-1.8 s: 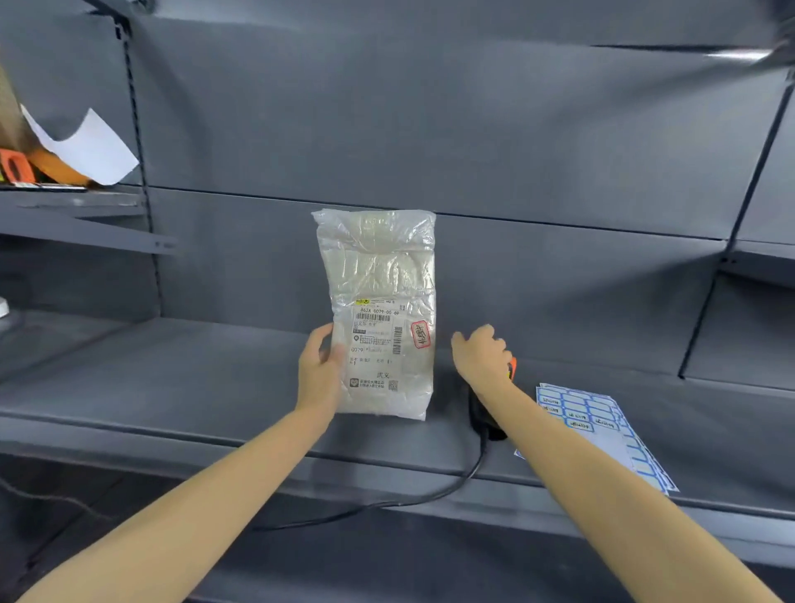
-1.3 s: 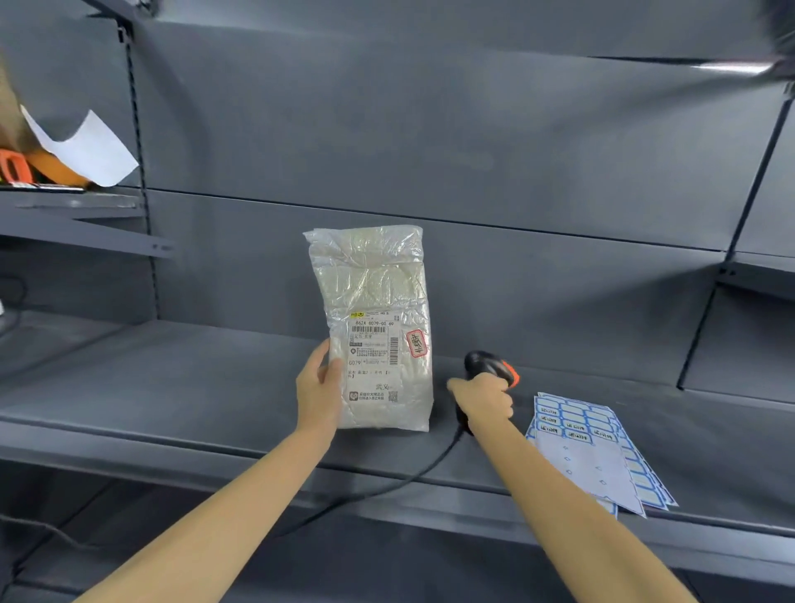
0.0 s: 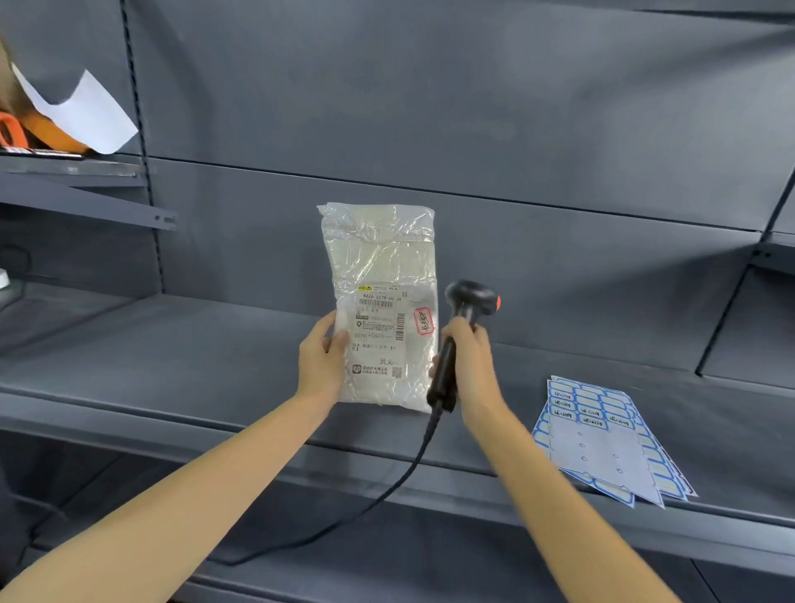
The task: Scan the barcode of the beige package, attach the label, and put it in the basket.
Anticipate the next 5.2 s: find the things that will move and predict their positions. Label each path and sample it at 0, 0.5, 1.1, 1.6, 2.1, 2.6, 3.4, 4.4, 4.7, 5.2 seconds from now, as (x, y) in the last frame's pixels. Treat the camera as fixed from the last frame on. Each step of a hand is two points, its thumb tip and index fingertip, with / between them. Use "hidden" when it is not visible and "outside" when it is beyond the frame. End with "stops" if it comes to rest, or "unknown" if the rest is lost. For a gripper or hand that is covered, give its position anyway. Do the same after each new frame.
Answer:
beige plastic package: (383, 307) (375, 377) (379, 387) stops
black and orange barcode scanner: (458, 333) (471, 371) (482, 372) stops
partly used sheet of blue labels: (602, 439) (602, 439) (602, 439) (600, 443) (615, 447) (602, 366) (378, 340) (373, 344) (377, 349) (378, 361)
left hand: (340, 333)/(351, 311) (329, 360)/(337, 365) (328, 374)/(325, 367) (340, 365)/(337, 354) (344, 367)/(337, 354) (353, 353)/(350, 340) (371, 328)/(375, 318) (374, 331)/(383, 322) (376, 333)/(384, 324) (369, 339)/(376, 333)
right hand: (439, 327)/(444, 333) (452, 375)/(471, 376) (535, 376)/(557, 379) (595, 433)/(631, 435) (613, 433)/(655, 443) (586, 353)/(583, 343) (408, 314)/(426, 296) (393, 336)/(400, 326) (401, 332)/(402, 332) (400, 323)/(401, 326)

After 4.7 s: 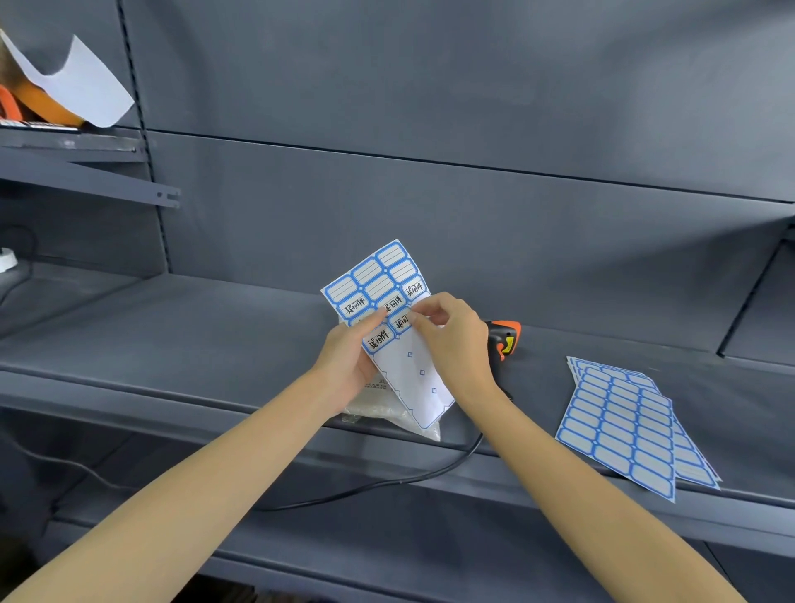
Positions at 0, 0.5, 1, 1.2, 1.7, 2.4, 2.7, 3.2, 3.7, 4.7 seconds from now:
beige plastic package: (384, 408) (384, 408) (384, 408) (384, 408) (384, 408) (384, 408) (384, 408) (396, 366) (403, 314) (407, 309)
black and orange barcode scanner: (499, 349) (499, 349) (499, 349) (499, 349) (499, 349) (499, 349) (499, 349) (499, 349) (494, 358) (513, 362)
partly used sheet of blue labels: (389, 328) (390, 341) (305, 356) (306, 359) (312, 359) (427, 333) (612, 377) (629, 419) stops
small blue-bordered label: (402, 322) (402, 311) (410, 348) (404, 363) stops
left hand: (387, 312)/(395, 303) (379, 318)/(387, 312) (292, 331)/(294, 317) (289, 334)/(292, 324) (294, 333)/(297, 325) (397, 303)/(400, 296) (358, 347)/(334, 334) (378, 362)/(355, 354) (371, 324)/(368, 313) (376, 319)/(365, 297)
right hand: (413, 311)/(414, 311) (413, 302)/(414, 305) (416, 339)/(424, 340) (410, 358)/(416, 356) (429, 363)/(398, 364) (449, 304)/(443, 297) (619, 350)/(628, 358) (593, 365)/(618, 365) (459, 362)/(488, 355) (485, 367)/(523, 363)

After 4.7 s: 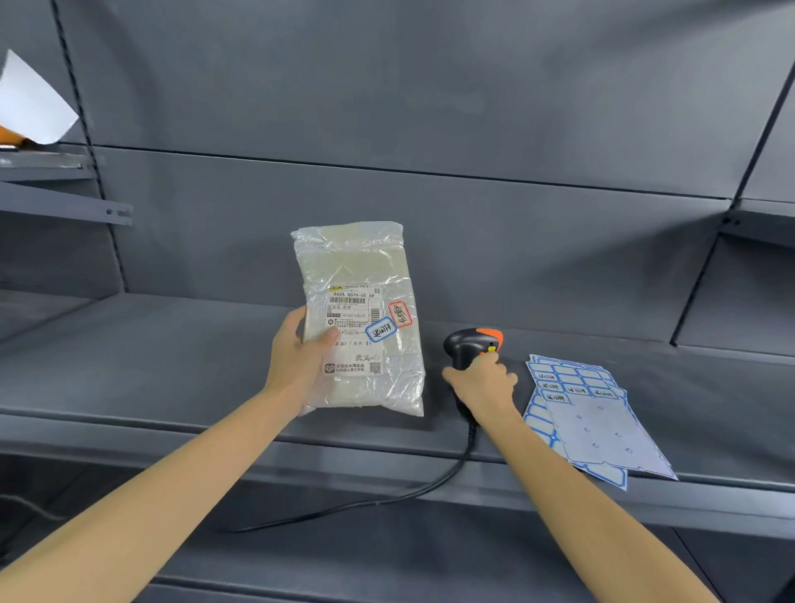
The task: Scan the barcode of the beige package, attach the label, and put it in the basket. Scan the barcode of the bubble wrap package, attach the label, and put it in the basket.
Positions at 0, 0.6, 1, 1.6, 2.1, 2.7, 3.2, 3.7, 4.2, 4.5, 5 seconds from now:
beige plastic package: (359, 317) (431, 322) (704, 467) outside outside outside outside hidden hidden hidden hidden
left hand: (333, 329)/(322, 307) (405, 334)/(390, 305) (662, 483)/(635, 432) outside outside outside outside (330, 572)/(326, 531) outside outside outside
right hand: (448, 370)/(485, 363) (521, 315)/(506, 336) outside/(776, 461) outside outside outside outside (367, 570)/(386, 530) outside outside outside

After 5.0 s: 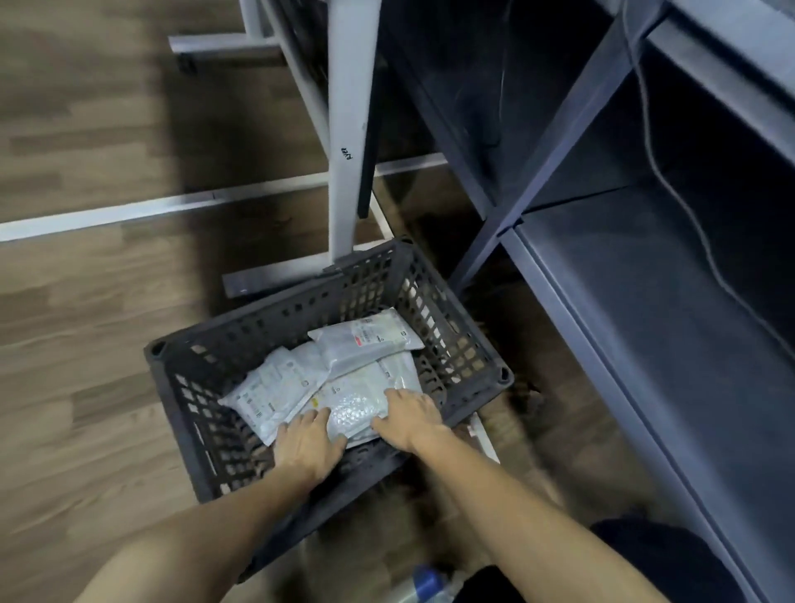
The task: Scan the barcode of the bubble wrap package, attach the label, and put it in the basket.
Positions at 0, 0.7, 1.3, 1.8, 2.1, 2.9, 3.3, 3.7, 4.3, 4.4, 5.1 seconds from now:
white bubble wrap package: (358, 398) (351, 406) (337, 391) (383, 391) (429, 353) outside hidden hidden hidden hidden hidden
left hand: (342, 429)/(328, 408) (315, 447)/(322, 404) (287, 429)/(300, 387) (316, 380)/(333, 373) (374, 348)/(388, 335) outside unknown
right hand: (373, 416)/(389, 394) (369, 409)/(381, 393) (380, 384)/(388, 369) (451, 344)/(456, 359) (525, 349)/(515, 367) unknown

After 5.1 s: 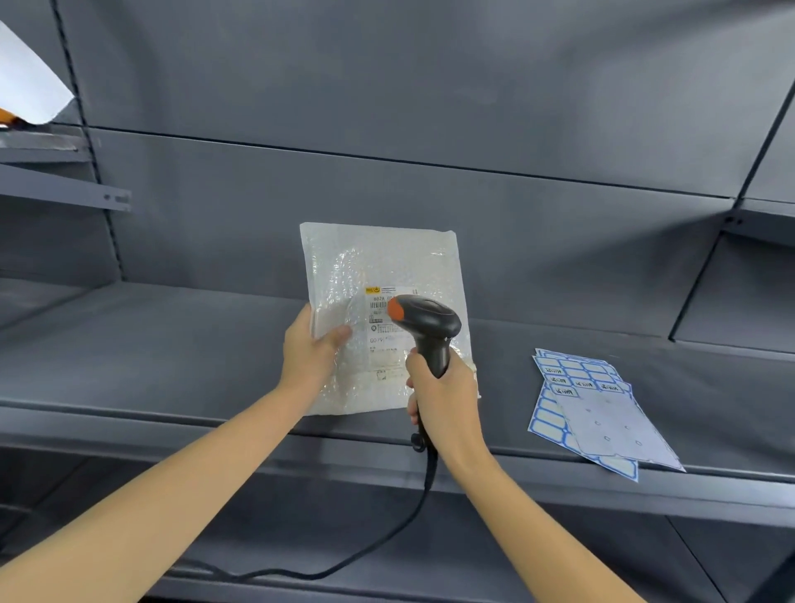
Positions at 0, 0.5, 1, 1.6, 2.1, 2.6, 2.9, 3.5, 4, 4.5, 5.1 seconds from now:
black and orange barcode scanner: (429, 354) (444, 355) (473, 354) (483, 362) stops
partly used sheet of blue labels: (602, 413) (602, 413) (602, 413) (602, 413) (608, 412) (615, 379) (535, 324) (373, 330) (356, 312) (363, 313) (358, 339)
white bubble wrap package: (383, 318) (380, 321) (354, 372) (362, 386) stops
small blue-bordered label: hidden hidden hidden hidden hidden hidden hidden (356, 335) (377, 336) (376, 338) (370, 314)
left hand: (347, 326)/(342, 301) (346, 326)/(342, 304) (315, 352)/(313, 337) (311, 359)/(280, 344) (311, 350)/(301, 329) (301, 329)/(292, 315) (336, 299)/(337, 300) (355, 309)/(367, 299) (373, 315)/(383, 310) (365, 319)/(369, 311) (347, 326)/(352, 314)
right hand: (412, 360)/(415, 373) (429, 349)/(427, 361) (455, 356)/(474, 364) (481, 342)/(512, 354) (591, 411)/(628, 406) (603, 381)/(608, 373) (528, 298)/(523, 285) (407, 319)/(427, 287) (382, 325)/(381, 308) (388, 323)/(382, 323) (384, 309)/(380, 311)

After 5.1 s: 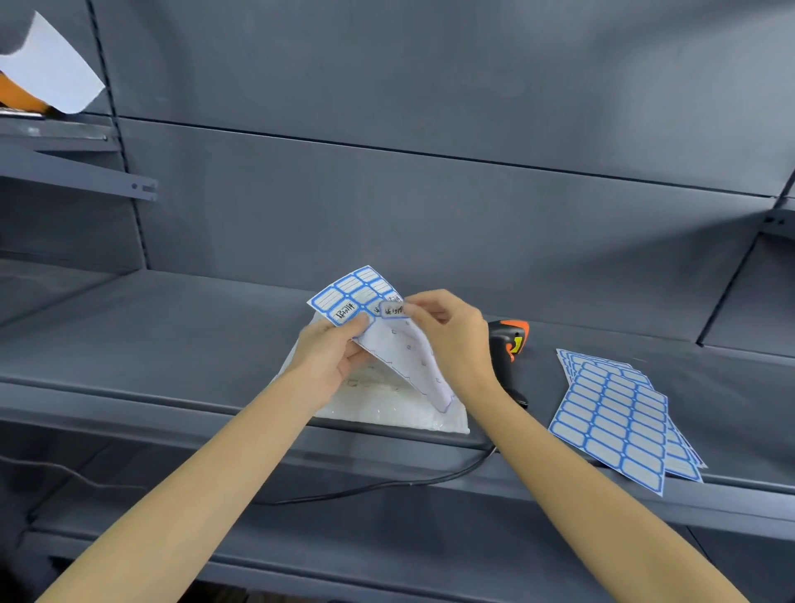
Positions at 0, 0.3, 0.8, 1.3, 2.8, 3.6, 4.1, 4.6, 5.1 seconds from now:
partly used sheet of blue labels: (379, 333) (315, 326) (297, 341) (298, 347) (636, 414) (629, 421) stops
white bubble wrap package: (373, 392) (373, 392) (373, 392) (373, 392) (373, 392) (382, 368) (532, 342) outside outside
small blue-bordered label: (393, 308) (437, 308) (400, 366) (400, 373) (406, 369) stops
left hand: (368, 320)/(374, 309) (295, 292)/(315, 284) (266, 302)/(284, 301) (273, 306)/(285, 314) (353, 351)/(321, 329) (346, 345)/(331, 323) (457, 298)/(434, 271) outside/(778, 453) outside
right hand: (406, 304)/(402, 306) (448, 305)/(447, 304) (407, 361)/(409, 360) (411, 365)/(406, 357) (644, 379)/(682, 395) (610, 362)/(635, 351) (685, 332)/(712, 293) outside outside

